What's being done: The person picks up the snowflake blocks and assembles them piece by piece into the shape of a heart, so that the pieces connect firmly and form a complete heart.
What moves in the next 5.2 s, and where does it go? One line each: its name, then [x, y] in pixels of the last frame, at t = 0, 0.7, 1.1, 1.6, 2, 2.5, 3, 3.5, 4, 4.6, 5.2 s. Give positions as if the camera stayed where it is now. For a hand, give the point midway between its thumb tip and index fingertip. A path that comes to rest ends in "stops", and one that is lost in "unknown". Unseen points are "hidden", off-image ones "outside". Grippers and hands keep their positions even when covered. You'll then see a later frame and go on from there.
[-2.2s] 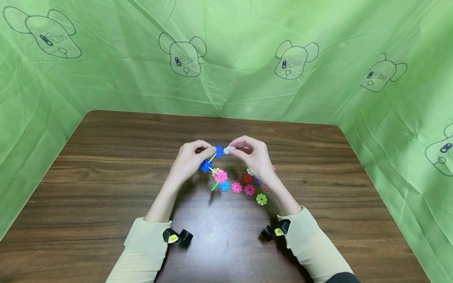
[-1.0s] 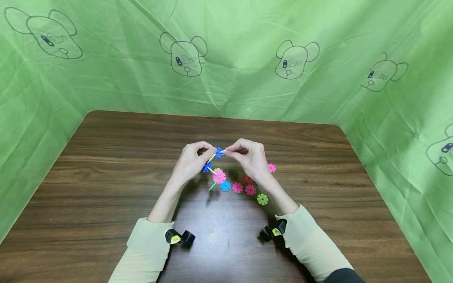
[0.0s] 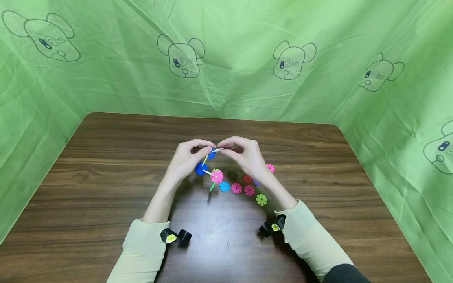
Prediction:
chain of joined snowflake blocks: [202, 167] [189, 163] [189, 162] [191, 163] [191, 163] [194, 161] [204, 159] [207, 160] stops
white snowflake block: [218, 149] [204, 143] [205, 142] [206, 143] [207, 143] [211, 145] [221, 150] stops
pale lime snowflake block: [216, 172] [216, 172] [216, 173] [216, 172] [217, 171] [223, 164] [234, 152] [235, 150] [235, 151] [233, 151] [232, 147]
left hand: [211, 147] [196, 141] [197, 140] [199, 140] [199, 141] [201, 141] [212, 147] [215, 148] [215, 148] [216, 149] [215, 144]
right hand: [218, 149] [214, 169] [212, 174] [212, 172] [212, 173] [219, 164] [231, 150] [232, 149] [231, 149] [230, 152] [232, 143]

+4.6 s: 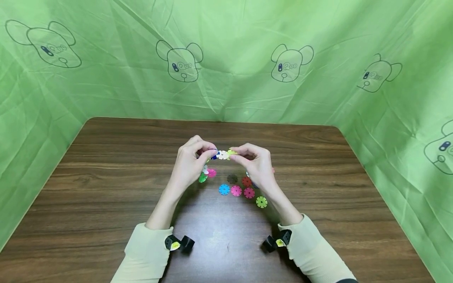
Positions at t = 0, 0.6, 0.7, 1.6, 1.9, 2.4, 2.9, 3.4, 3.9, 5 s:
white snowflake block: [222, 155] [222, 152] [221, 154] [210, 160] [205, 159] [202, 159] [204, 160] [208, 162] [210, 165] [213, 167]
pale lime snowflake block: [231, 153] [230, 150] [229, 151] [219, 155] [214, 153] [212, 152] [213, 154] [217, 157] [220, 160] [222, 163]
brown snowflake block: [232, 179] [232, 179] [232, 179] [232, 179] [232, 179] [232, 179] [231, 178] [233, 166] [232, 157] [230, 157]
left hand: [215, 151] [214, 147] [213, 146] [212, 153] [208, 151] [205, 151] [207, 153] [211, 154] [214, 157] [218, 160]
right hand: [229, 155] [231, 146] [231, 146] [221, 150] [227, 157] [229, 175] [229, 179] [230, 165] [233, 153] [230, 157]

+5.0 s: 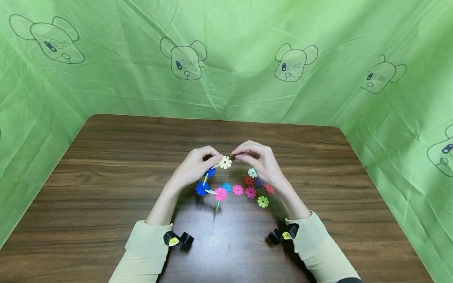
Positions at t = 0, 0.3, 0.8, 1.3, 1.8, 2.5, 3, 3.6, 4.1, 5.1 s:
white snowflake block: [253, 172] [253, 172] [253, 172] [253, 172] [253, 172] [253, 172] [253, 172] [253, 172] [252, 172] [251, 156]
right hand: [233, 156] [234, 156] [233, 157] [233, 157] [231, 160] [234, 154] [241, 155] [250, 171] [250, 173] [250, 154]

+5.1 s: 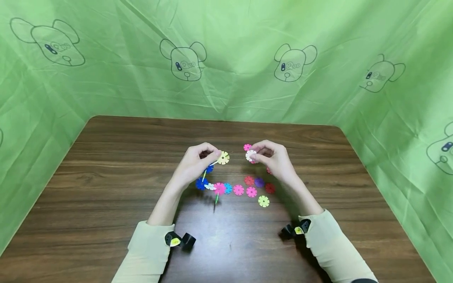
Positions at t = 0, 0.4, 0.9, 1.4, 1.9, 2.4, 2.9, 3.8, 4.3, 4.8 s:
pale lime snowflake block: [224, 158] [226, 157] [227, 156] [227, 155] [226, 155] [226, 157] [226, 157] [223, 160] [216, 157] [214, 155]
brown snowflake block: [231, 153] [236, 153] [236, 152] [235, 152] [234, 152] [234, 154] [233, 153] [229, 155] [222, 150] [220, 148]
white snowflake block: [251, 156] [247, 149] [247, 148] [245, 149] [244, 150] [243, 151] [242, 150] [239, 151] [230, 144] [226, 143]
left hand: [219, 155] [223, 155] [223, 153] [223, 154] [222, 154] [223, 154] [221, 154] [224, 153] [217, 148] [215, 147]
right hand: [250, 154] [247, 146] [247, 146] [246, 147] [245, 148] [243, 149] [242, 147] [241, 147] [250, 151] [250, 159]

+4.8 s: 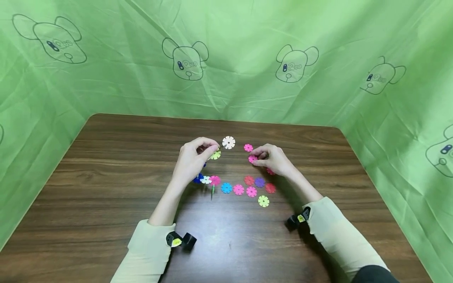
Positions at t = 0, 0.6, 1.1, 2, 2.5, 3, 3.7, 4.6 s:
pale lime snowflake block: [215, 154] [215, 153] [218, 159] [221, 162] [220, 159] stops
brown snowflake block: [222, 148] [221, 147] [225, 153] stops
white snowflake block: [229, 142] [229, 142] [232, 147] [236, 151] [234, 148] stops
pink snowflake block: [253, 159] [253, 157] [257, 152] [249, 146] [245, 143] stops
left hand: [216, 146] [216, 145] [220, 151] [223, 154] [221, 152] stops
right hand: [250, 159] [252, 159] [252, 149] [247, 142] [243, 142] stops

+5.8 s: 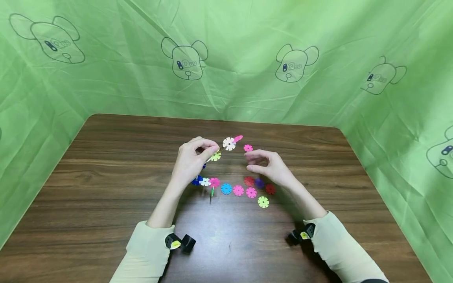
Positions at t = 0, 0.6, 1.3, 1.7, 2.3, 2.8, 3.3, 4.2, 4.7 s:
pink snowflake block: [238, 138] [238, 139] [238, 140] [239, 140] [242, 144] [244, 146] [242, 148] [244, 144] [235, 133]
red snowflake block: [249, 181] [249, 181] [250, 171] [251, 154] [255, 142] [254, 143] [252, 145] [252, 141] [245, 128]
right hand: [245, 163] [244, 181] [246, 172] [250, 151] [255, 139] [254, 141] [251, 142] [252, 137] [255, 133]

